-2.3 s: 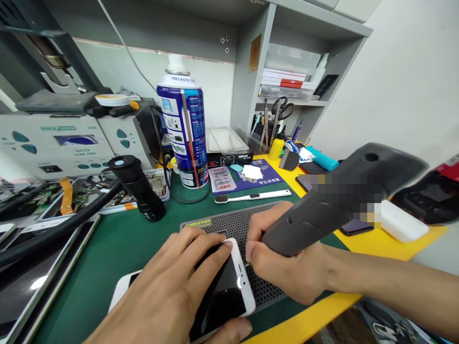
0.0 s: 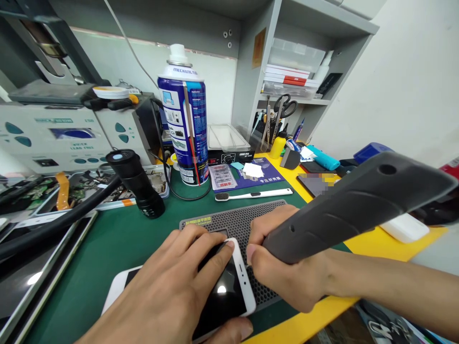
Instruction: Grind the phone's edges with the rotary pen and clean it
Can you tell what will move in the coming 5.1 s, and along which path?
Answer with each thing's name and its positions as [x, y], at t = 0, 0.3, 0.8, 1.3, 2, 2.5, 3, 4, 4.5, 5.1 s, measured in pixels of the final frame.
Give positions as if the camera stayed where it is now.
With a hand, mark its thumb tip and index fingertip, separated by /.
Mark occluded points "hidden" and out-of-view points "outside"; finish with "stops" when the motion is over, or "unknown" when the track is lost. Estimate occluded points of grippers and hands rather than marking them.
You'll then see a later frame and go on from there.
dark gray rotary pen: [349, 209] [355, 213] [350, 212] [353, 213] [357, 215] [354, 212] [348, 214] [353, 210] [356, 213] [354, 215]
left hand: [236, 307]/[241, 256] [238, 304]/[241, 255] [239, 309]/[240, 258] [239, 305]/[240, 255] [241, 304]/[238, 256] [245, 310]/[240, 259] stops
right hand: [256, 261]/[268, 272] [256, 267]/[272, 274] [252, 271]/[281, 278] [250, 268]/[282, 280] [254, 269]/[282, 284] [252, 263]/[277, 283] [251, 260]/[278, 281] [251, 260]/[279, 283] [254, 267]/[281, 284] [251, 262]/[281, 283]

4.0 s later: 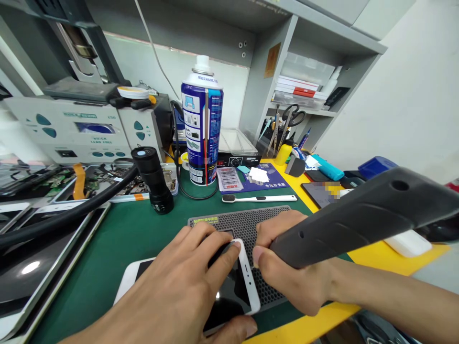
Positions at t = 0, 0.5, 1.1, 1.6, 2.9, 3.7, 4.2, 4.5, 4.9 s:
dark gray rotary pen: [360, 218] [364, 221] [361, 223] [357, 222] [355, 228] [364, 230] [360, 230] [361, 230] [341, 228]
left hand: [249, 308]/[245, 260] [248, 307]/[245, 261] [248, 306]/[244, 262] [248, 312]/[244, 262] [247, 314]/[241, 262] [245, 311]/[240, 263] [247, 316]/[241, 267] [249, 317]/[244, 264] [248, 312]/[245, 258]
right hand: [260, 259]/[286, 283] [262, 266]/[288, 284] [260, 261]/[288, 282] [255, 258]/[285, 282] [252, 257]/[284, 278] [256, 265]/[286, 282] [253, 260]/[286, 276] [255, 261]/[283, 282] [250, 252]/[277, 274]

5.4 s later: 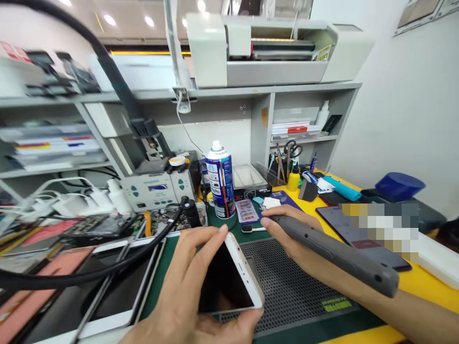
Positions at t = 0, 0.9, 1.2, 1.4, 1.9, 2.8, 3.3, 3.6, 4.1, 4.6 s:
white smartphone: [224, 280] [220, 295] [209, 290] [207, 287] [205, 284] [208, 296] [212, 294] [209, 288] [207, 283] [209, 287]
dark gray rotary pen: [326, 247] [258, 264] [257, 259] [257, 258] stops
white cleaning wipe: [271, 203] [271, 203] [271, 203] [271, 203] [271, 203] [269, 203] [265, 208] [237, 234] [265, 197] [271, 191]
left hand: [239, 288]/[236, 236] [230, 292]/[204, 248] [227, 290]/[188, 246] [227, 289]/[188, 244] [224, 277]/[190, 240] [222, 294]/[199, 246] [228, 288]/[203, 239] [227, 284]/[197, 241] [227, 275]/[196, 232] [231, 281]/[197, 237]
right hand: [265, 220]/[264, 219] [278, 241]/[264, 237] [281, 240]/[269, 232] [280, 240]/[269, 232] [279, 238]/[267, 230] [273, 207]/[275, 200] [266, 199]/[269, 205] [238, 223]/[227, 224] [262, 188]/[256, 188] [263, 178]/[260, 179]

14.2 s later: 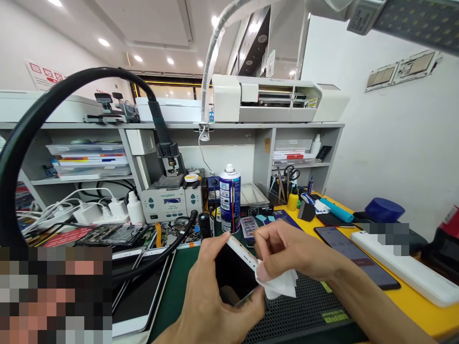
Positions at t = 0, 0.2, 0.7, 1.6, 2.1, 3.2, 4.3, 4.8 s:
white smartphone: [235, 271] [236, 271] [234, 268] [237, 267] [231, 272] [227, 284] [218, 276] [215, 271]
white cleaning wipe: [280, 283] [281, 285] [263, 261] [263, 266] [258, 282] [260, 296] [253, 229] [248, 226]
left hand: [246, 273]/[232, 235] [246, 275]/[232, 236] [247, 270]/[228, 232] [248, 271]/[238, 230] [240, 287]/[242, 235] [231, 315]/[239, 241] [223, 270]/[233, 226] [227, 269]/[235, 228]
right hand: [256, 279]/[271, 263] [260, 285]/[273, 265] [243, 239]/[250, 262] [245, 247]/[258, 265] [249, 264]/[239, 264] [253, 275]/[248, 281] [252, 222]/[258, 233] [249, 226]/[248, 232]

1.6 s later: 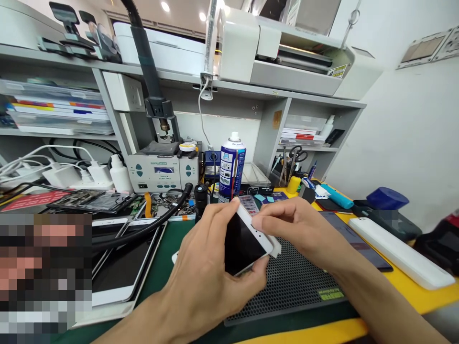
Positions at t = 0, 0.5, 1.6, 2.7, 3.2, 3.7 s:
white smartphone: [240, 245] [233, 249] [229, 262] [221, 254] [215, 248] [231, 259]
white cleaning wipe: [273, 246] [267, 263] [271, 279] [259, 205] [252, 202] [252, 207]
left hand: [251, 249]/[245, 204] [242, 265]/[249, 209] [230, 294]/[248, 216] [230, 248]/[239, 199] [229, 246]/[241, 201] [221, 292]/[270, 223]
right hand: [252, 224]/[266, 243] [257, 242]/[243, 241] [263, 255]/[255, 261] [258, 198]/[264, 210] [254, 202]/[252, 208] [254, 202]/[260, 212]

